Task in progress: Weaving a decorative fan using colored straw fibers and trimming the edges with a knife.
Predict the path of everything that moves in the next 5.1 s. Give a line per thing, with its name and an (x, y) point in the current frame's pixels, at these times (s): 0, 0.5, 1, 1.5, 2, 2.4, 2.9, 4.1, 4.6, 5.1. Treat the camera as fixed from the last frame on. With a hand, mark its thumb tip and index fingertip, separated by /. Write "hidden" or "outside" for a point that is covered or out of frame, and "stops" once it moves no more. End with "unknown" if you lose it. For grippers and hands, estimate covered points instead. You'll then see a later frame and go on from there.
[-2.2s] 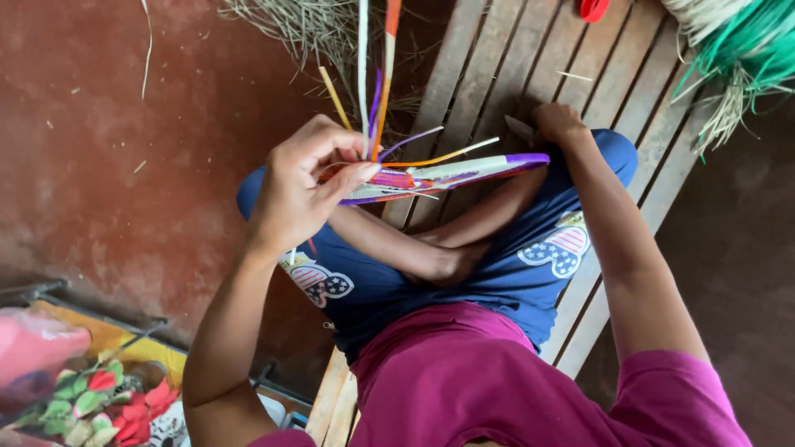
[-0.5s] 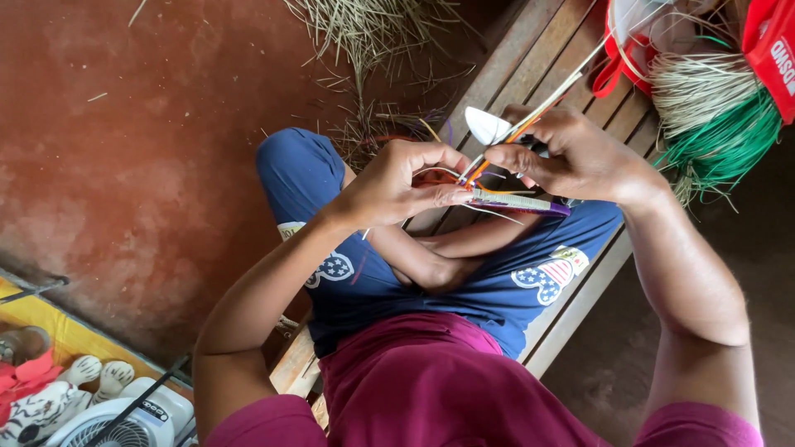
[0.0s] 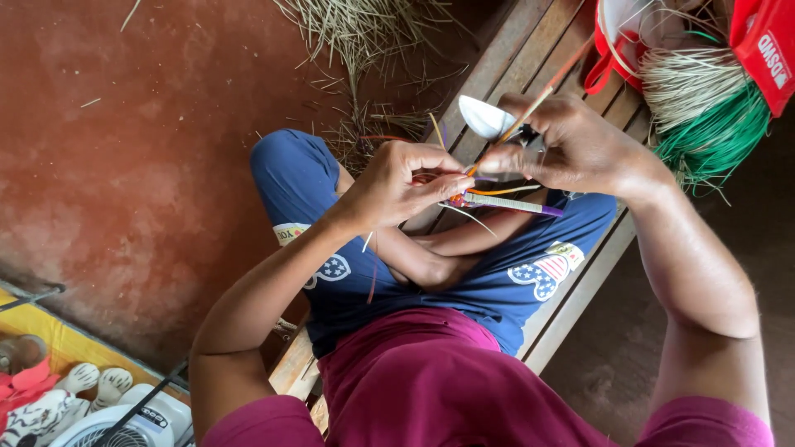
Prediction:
round woven straw fan with purple rim: (460, 199) (466, 197) (449, 182) (460, 177) (429, 181) (407, 192) (390, 175) (418, 177) (424, 164) (468, 170)
folding knife with dark patterned handle: (515, 134) (530, 135) (540, 129) (554, 135) (532, 173) (486, 183) (484, 84) (502, 152) (557, 124) (609, 98)
left hand: (470, 186)/(467, 188) (468, 181)/(464, 187) (478, 151)/(466, 163) (477, 150)/(462, 164) (445, 159)/(427, 173) (430, 178)/(418, 195) (400, 152)/(394, 169) (433, 157)/(415, 168) (439, 135)/(429, 150) (498, 127)/(477, 145)
right hand: (490, 164)/(493, 155) (506, 119)/(520, 150) (503, 131)/(514, 150) (535, 102)/(537, 153) (500, 153)/(521, 190) (502, 180)/(492, 210) (452, 119)/(490, 92) (483, 154)/(501, 180) (559, 188)/(546, 217) (593, 76)/(606, 96)

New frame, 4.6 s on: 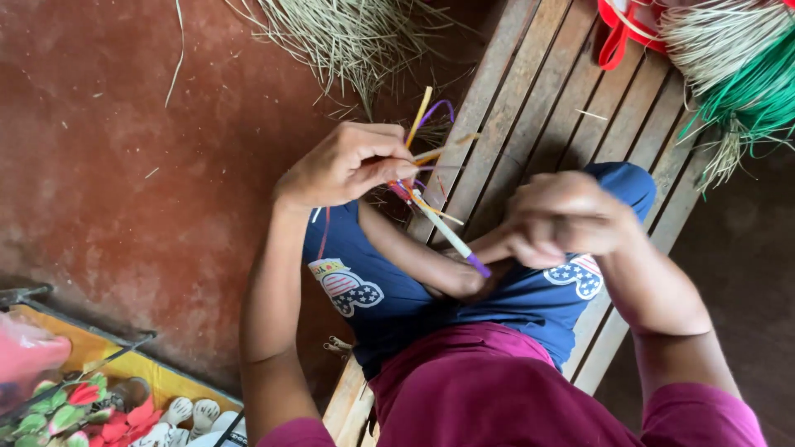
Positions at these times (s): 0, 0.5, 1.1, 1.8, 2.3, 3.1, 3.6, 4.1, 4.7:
round woven straw fan with purple rim: (416, 202) (461, 199) (518, 161) (491, 163) (490, 159) (489, 159) (471, 151) (459, 147) (468, 143)
folding knife with dark patterned handle: (550, 132) (604, 92) (583, 168) (519, 172) (561, 163) (536, 171) (522, 187) (505, 195) (378, 191)
left hand: (424, 174)/(420, 188) (482, 154)/(467, 173) (530, 150)/(527, 126) (500, 170)/(490, 166) (492, 175)/(495, 170) (509, 153)/(505, 147) (503, 144)/(500, 143) (501, 148)/(496, 150) (501, 137)/(495, 132)
right hand: (538, 218)/(541, 239) (583, 74)/(601, 90) (546, 167)/(554, 145) (481, 167)/(487, 144) (550, 144)/(538, 151) (528, 159)/(508, 178) (510, 183)/(508, 213) (478, 216)/(491, 214) (385, 200)/(392, 189)

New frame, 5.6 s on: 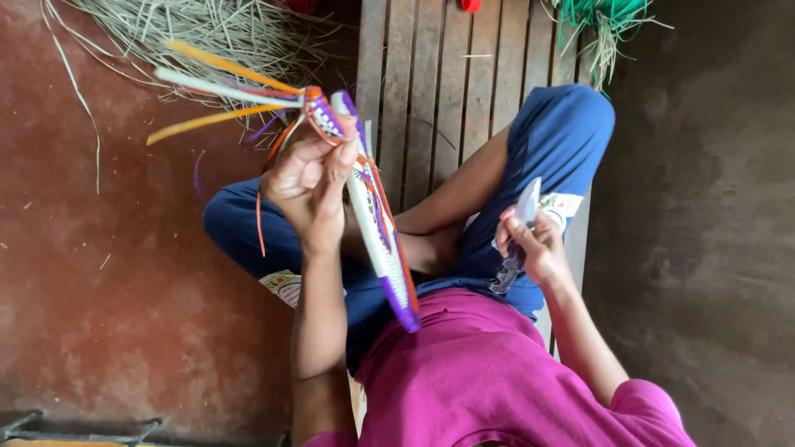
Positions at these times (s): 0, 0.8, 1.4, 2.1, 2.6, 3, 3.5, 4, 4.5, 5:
round woven straw fan with purple rim: (375, 217) (415, 224) (462, 224) (452, 193) (447, 207) (444, 200) (441, 200) (446, 202) stops
folding knife with dark patterned handle: (517, 238) (503, 262) (583, 184) (489, 99) (470, 90) (464, 92) (455, 99) (485, 68) (473, 91) (460, 49)
pale straw strip ends: hidden hidden hidden hidden (372, 44) (384, 88) (388, 98) (401, 102) (403, 100) (397, 85)
left hand: (357, 148)/(350, 142) (378, 159)/(403, 136) (449, 122)/(431, 120) (421, 102)/(413, 70) (377, 79)/(373, 53) (368, 91)/(374, 72) (402, 73)/(403, 71) (396, 85)/(386, 78) (409, 92)/(392, 77) (416, 76)/(390, 70)
right hand: (511, 219)/(504, 217) (492, 264)/(482, 250) (557, 172)/(555, 172) (449, 103)/(455, 88) (431, 98)/(437, 85) (424, 101)/(430, 90) (415, 101)/(421, 98) (485, 73)/(469, 79) (455, 105)/(458, 79) (439, 64)/(446, 46)

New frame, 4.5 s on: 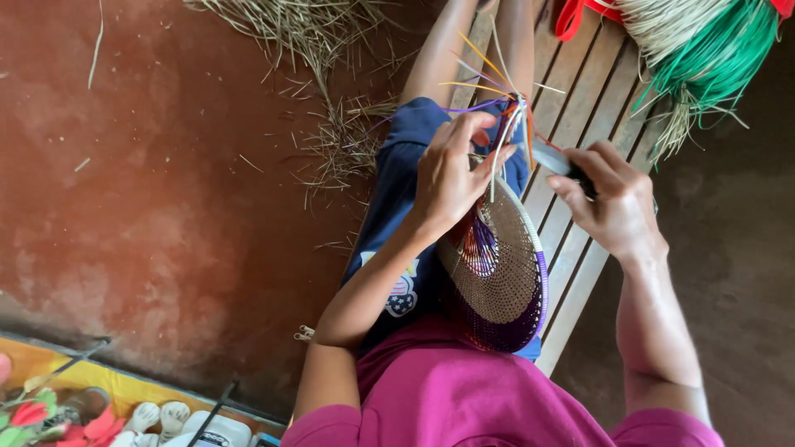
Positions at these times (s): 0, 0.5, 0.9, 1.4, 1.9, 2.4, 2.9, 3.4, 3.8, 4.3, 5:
folding knife with dark patterned handle: (576, 173) (592, 136) (605, 158) (566, 140) (563, 134) (564, 131) (570, 131) (591, 163) (539, 166) (538, 164) (529, 159)
pale straw strip ends: (498, 155) (502, 143) (506, 132) (511, 117) (455, 137) (472, 145) (565, 150) (248, 119) hidden hidden hidden
left hand: (507, 149)/(496, 128) (528, 142)/(500, 124) (506, 145)/(498, 140) (504, 134)/(496, 142) (526, 137)/(526, 141) (507, 167)/(458, 147) (547, 134)/(564, 123) (245, 123)/(255, 128) (328, 147)/(295, 125) (359, 119)/(324, 67) (494, 116)/(514, 60)
right hand: (552, 181)/(562, 151) (565, 148)/(572, 122) (567, 167)/(582, 139) (527, 145)/(552, 114) (527, 136)/(546, 111) (529, 142)/(547, 106) (537, 134)/(546, 109) (575, 169)/(583, 142) (517, 161)/(533, 150) (507, 153)/(517, 132) (553, 100)/(558, 84)

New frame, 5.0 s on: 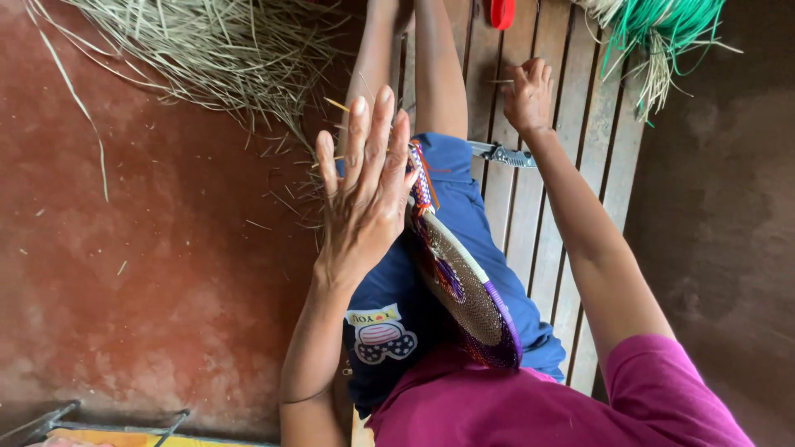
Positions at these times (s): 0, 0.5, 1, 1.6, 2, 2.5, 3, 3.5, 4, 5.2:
round woven straw fan with purple rim: (460, 276) (460, 275) (458, 319) (453, 395) (451, 355) (459, 353) (461, 350) (458, 350) (458, 346) (456, 338)
small thin pale weaving pick: (503, 82) (514, 106) (534, 149) (438, 343) (414, 299) (428, 293) (429, 288) (423, 289) (427, 285) (438, 272)
left hand: (413, 164)/(403, 115) (413, 151)/(426, 126) (412, 226)/(427, 213) (395, 331)/(415, 324) (390, 291)/(405, 289) (408, 283)/(423, 277) (408, 280)/(421, 273) (405, 281)/(415, 270) (420, 291)/(411, 284) (416, 263)/(406, 257)
right hand: (511, 89)/(511, 71) (509, 88)/(506, 85) (543, 150)/(537, 147) (447, 325)/(432, 316) (424, 287)/(412, 275) (438, 285)/(427, 276) (429, 277)/(430, 273) (426, 276)/(424, 274) (429, 269)/(430, 267) (447, 255)/(440, 265)

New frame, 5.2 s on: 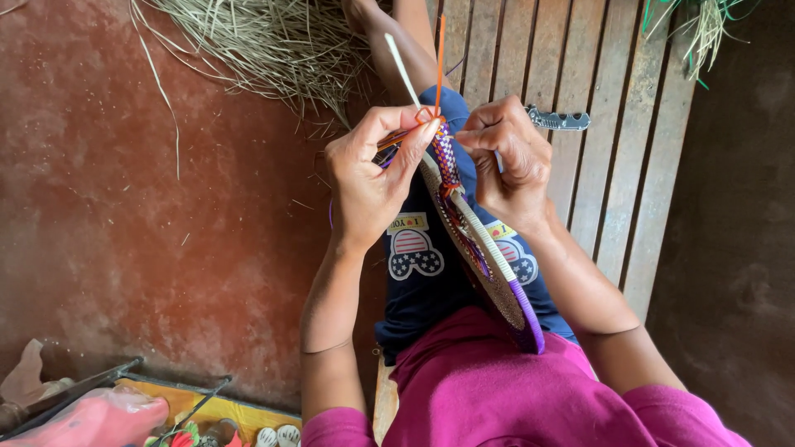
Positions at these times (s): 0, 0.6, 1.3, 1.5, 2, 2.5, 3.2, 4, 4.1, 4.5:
small thin pale weaving pick: (455, 137) (478, 152) (472, 149) (470, 148) (467, 145) (461, 144) (448, 142) stops
left hand: (433, 125)/(425, 122) (445, 131)/(437, 129) (455, 135)/(447, 130) (459, 139)/(448, 128) (449, 134)/(436, 130) (443, 132)/(435, 130) (431, 133)/(419, 128) (437, 139)/(420, 144) (435, 132)/(421, 138) (432, 126)/(420, 135)
right hand: (465, 130)/(458, 141) (451, 159)/(466, 142) (471, 184)/(479, 194) (479, 196)/(486, 198) (477, 148)/(467, 131) (467, 145)/(461, 140) (452, 137)/(449, 144) (456, 140)/(453, 141) (469, 131)/(455, 141) (472, 132)/(453, 141)

